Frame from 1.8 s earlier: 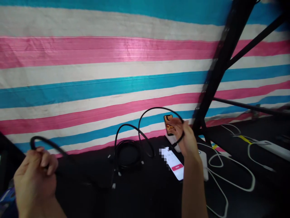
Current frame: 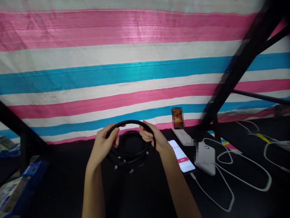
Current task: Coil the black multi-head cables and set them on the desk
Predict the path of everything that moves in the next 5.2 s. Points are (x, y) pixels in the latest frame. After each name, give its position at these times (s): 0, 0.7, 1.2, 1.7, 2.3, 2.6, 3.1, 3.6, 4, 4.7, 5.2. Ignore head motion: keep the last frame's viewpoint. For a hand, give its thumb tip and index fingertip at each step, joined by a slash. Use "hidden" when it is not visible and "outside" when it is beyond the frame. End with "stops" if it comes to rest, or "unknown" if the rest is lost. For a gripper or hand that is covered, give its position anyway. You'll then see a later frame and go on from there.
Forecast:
black cable: (131, 139) (122, 126) (116, 129) (122, 134) (135, 139) (121, 123) (126, 131) (130, 128) (130, 128) (120, 128) (119, 126)
left hand: (119, 127)/(123, 127) (53, 130)/(59, 134) (34, 136)/(43, 139) (98, 123)/(96, 121) (126, 128)/(128, 132) (106, 120)/(103, 136) (111, 125)/(116, 132) (107, 127)/(107, 128) (81, 128)/(79, 134) (86, 122)/(85, 123) (97, 120)/(97, 121)
right hand: (143, 120)/(142, 131) (172, 110)/(168, 111) (171, 110)/(165, 115) (142, 119)/(136, 129) (142, 142)/(137, 131) (135, 123)/(131, 129) (141, 118)/(144, 128) (150, 113)/(145, 120) (165, 110)/(157, 113) (145, 119)/(137, 124) (135, 125)/(130, 122)

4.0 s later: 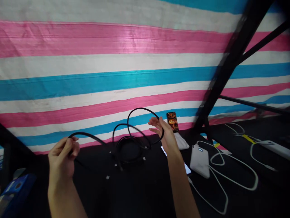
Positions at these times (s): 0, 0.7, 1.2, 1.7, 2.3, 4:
black cable: (127, 134) (116, 136) (116, 134) (125, 139) (122, 148) (141, 123)
left hand: (76, 138)/(74, 143) (81, 131)/(80, 131) (93, 128)/(93, 129) (100, 137)/(108, 127) (105, 133)/(104, 130) (131, 131)/(129, 130)
right hand: (160, 116)/(153, 119) (141, 125)/(133, 130) (131, 132)/(127, 128) (141, 140)/(132, 132) (136, 136)/(129, 130) (162, 130)/(154, 132)

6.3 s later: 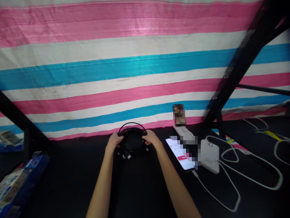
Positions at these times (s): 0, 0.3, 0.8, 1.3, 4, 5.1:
black cable: (133, 137) (133, 137) (134, 138) (133, 139) (133, 139) (104, 148)
black cable bundle: (133, 144) (133, 144) (133, 144) (133, 144) (133, 144) (103, 153)
left hand: (123, 133)/(121, 132) (122, 137)/(118, 136) (124, 132)/(122, 128) (125, 135)/(122, 133) (108, 215)/(112, 206) (82, 144)/(81, 145)
right hand: (141, 135)/(142, 135) (143, 133)/(144, 133) (145, 137)/(144, 133) (147, 138)/(145, 130) (147, 137)/(150, 139) (118, 150)/(117, 143)

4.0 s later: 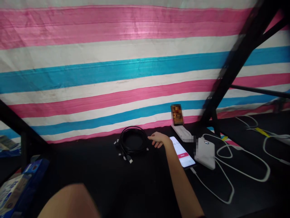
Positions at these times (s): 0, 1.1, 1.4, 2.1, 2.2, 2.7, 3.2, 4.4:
black cable: (133, 139) (105, 149) (89, 153) (72, 161) (72, 160) (73, 157) (73, 160) (59, 151)
black cable bundle: (134, 144) (105, 154) (89, 158) (72, 166) (72, 165) stops
left hand: (114, 215)/(117, 206) (83, 146)/(82, 148) (89, 158)/(86, 151) (81, 171)/(83, 168) (79, 171)/(80, 168) (67, 161)/(68, 160) (72, 153)/(70, 150) (30, 140)/(34, 137)
right hand: (147, 137)/(150, 139) (119, 151)/(118, 144) (108, 164)/(105, 148) (107, 164)/(104, 162) (107, 165)/(104, 162) (110, 167)/(106, 165) (112, 171)/(107, 167) (111, 176)/(108, 171)

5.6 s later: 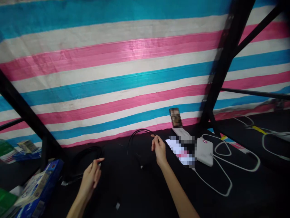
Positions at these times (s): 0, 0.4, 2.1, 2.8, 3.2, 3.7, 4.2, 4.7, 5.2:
black cable: (137, 151) (129, 157) (132, 196) outside (152, 191) (136, 178) (128, 178) (133, 144) (135, 148)
left hand: (97, 161)/(104, 159) (69, 174)/(81, 169) (28, 215)/(39, 203) outside/(114, 210) (122, 192)/(126, 216) (122, 175)/(121, 190) (116, 162)/(105, 178) (126, 137)/(126, 141) (148, 169)/(147, 151)
right hand: (155, 135)/(150, 136) (146, 139)/(143, 141) (261, 163)/(235, 160) outside (171, 184)/(171, 177) (156, 170)/(148, 171) (142, 166)/(147, 181) (142, 144)/(143, 149) (147, 142)/(145, 144)

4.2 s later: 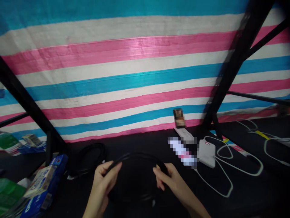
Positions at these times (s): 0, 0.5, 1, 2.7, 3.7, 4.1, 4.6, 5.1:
black cable: (137, 177) (137, 143) (139, 146) (138, 140) stops
black cable: hidden hidden hidden (87, 138) (136, 179) (136, 180) (130, 166) (122, 170)
left hand: (124, 161)/(113, 175) (130, 135)/(130, 139) (151, 166)/(150, 149) (83, 135)/(79, 132) (122, 171)/(121, 166) (128, 172)/(126, 170) (119, 160)/(115, 159) (108, 173)/(109, 177)
right hand: (150, 166)/(154, 180) (146, 143)/(146, 147) (150, 141)/(148, 143) (157, 139)/(155, 138) (138, 165)/(138, 161) (137, 172)/(139, 167) (142, 152)/(136, 151) (142, 150)/(134, 161)

